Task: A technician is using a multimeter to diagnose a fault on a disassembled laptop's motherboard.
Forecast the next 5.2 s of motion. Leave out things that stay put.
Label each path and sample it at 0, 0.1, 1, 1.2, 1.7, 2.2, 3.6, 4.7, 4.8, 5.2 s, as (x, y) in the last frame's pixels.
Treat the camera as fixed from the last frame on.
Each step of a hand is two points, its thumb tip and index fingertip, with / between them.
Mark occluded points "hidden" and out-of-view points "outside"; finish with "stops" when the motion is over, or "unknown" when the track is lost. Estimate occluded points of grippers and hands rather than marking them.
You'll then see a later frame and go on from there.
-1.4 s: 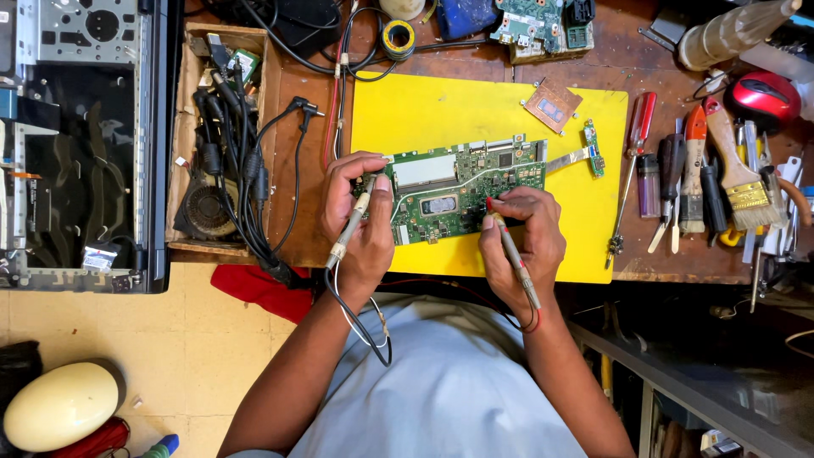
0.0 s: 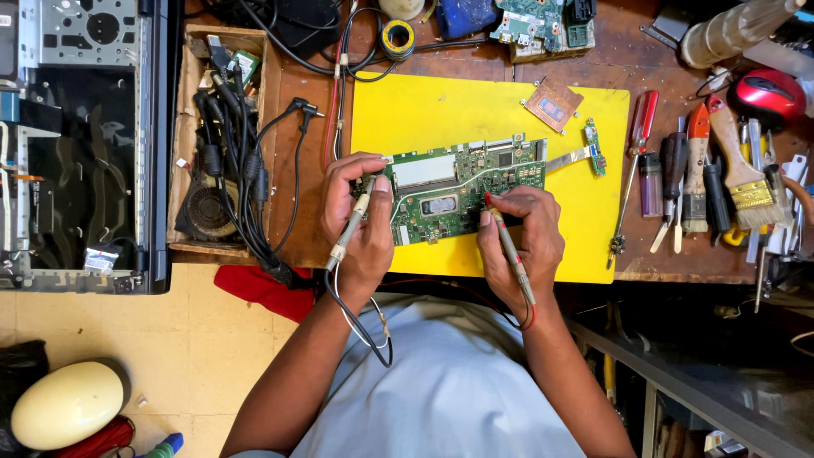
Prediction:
green laptop motherboard: (460, 190) (460, 190) (460, 190) (460, 190) (460, 190) (460, 190) (460, 190) (441, 185) (444, 182) (454, 205)
multimeter probe with black lead: (352, 224) (352, 224) (351, 226) (351, 226) (351, 226) (352, 226) (349, 227) (389, 255) (391, 256) (385, 249)
multimeter probe with red lead: (510, 249) (510, 249) (508, 246) (509, 247) (512, 249) (511, 249) (514, 247) (490, 129) (528, 136) (533, 187)
left hand: (380, 178)/(381, 166) (380, 178)/(381, 166) (379, 178)/(381, 164) (378, 178)/(382, 164) (378, 179)/(382, 165) (380, 179)/(381, 165) (377, 178)/(378, 164) (401, 236)/(395, 219) (401, 234)/(400, 211) (410, 246)/(413, 239)
right hand: (488, 212)/(495, 205) (489, 211)/(496, 204) (487, 209)/(495, 198) (489, 209)/(496, 202) (491, 210)/(498, 203) (489, 210)/(496, 203) (490, 209)/(496, 201) (435, 111)/(441, 112) (492, 85)/(488, 71) (509, 141)/(505, 129)

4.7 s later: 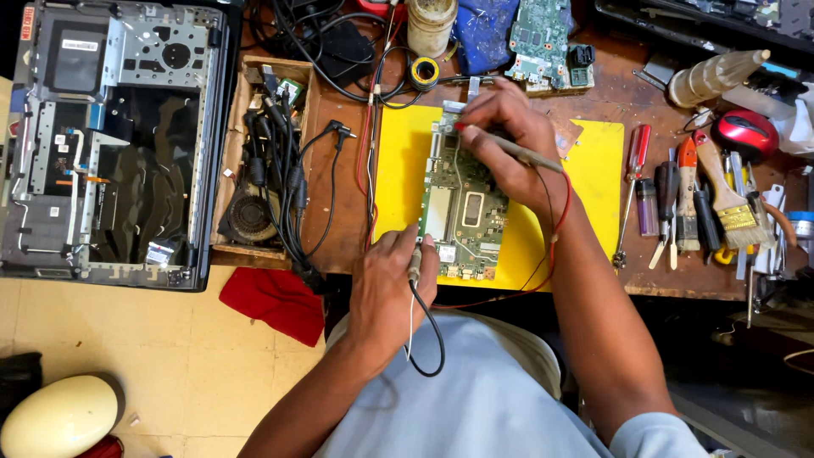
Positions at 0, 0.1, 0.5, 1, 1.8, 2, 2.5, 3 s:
green laptop motherboard: (466, 197) (469, 195) (475, 218) (488, 212) (478, 175) stops
multimeter probe with black lead: (416, 260) (419, 260) (410, 256) (422, 278) (425, 221) (448, 239) (401, 230) (465, 244)
multimeter probe with red lead: (513, 149) (545, 155) (546, 203) (581, 210) (557, 172) (565, 184) (559, 231) hidden
left hand: (428, 242)/(422, 228) (429, 239)/(426, 220) (434, 252)/(435, 249) (445, 259)/(444, 240) (444, 209)/(444, 198) (456, 235)/(455, 222) (418, 213)/(421, 196) (437, 256)/(466, 195)
right hand: (465, 132)/(470, 133) (515, 112)/(511, 101) (525, 162)/(521, 152) (560, 153)/(552, 141) (534, 124)/(524, 116) (543, 134)/(532, 129) (543, 184)/(555, 172) (469, 237)/(472, 193)

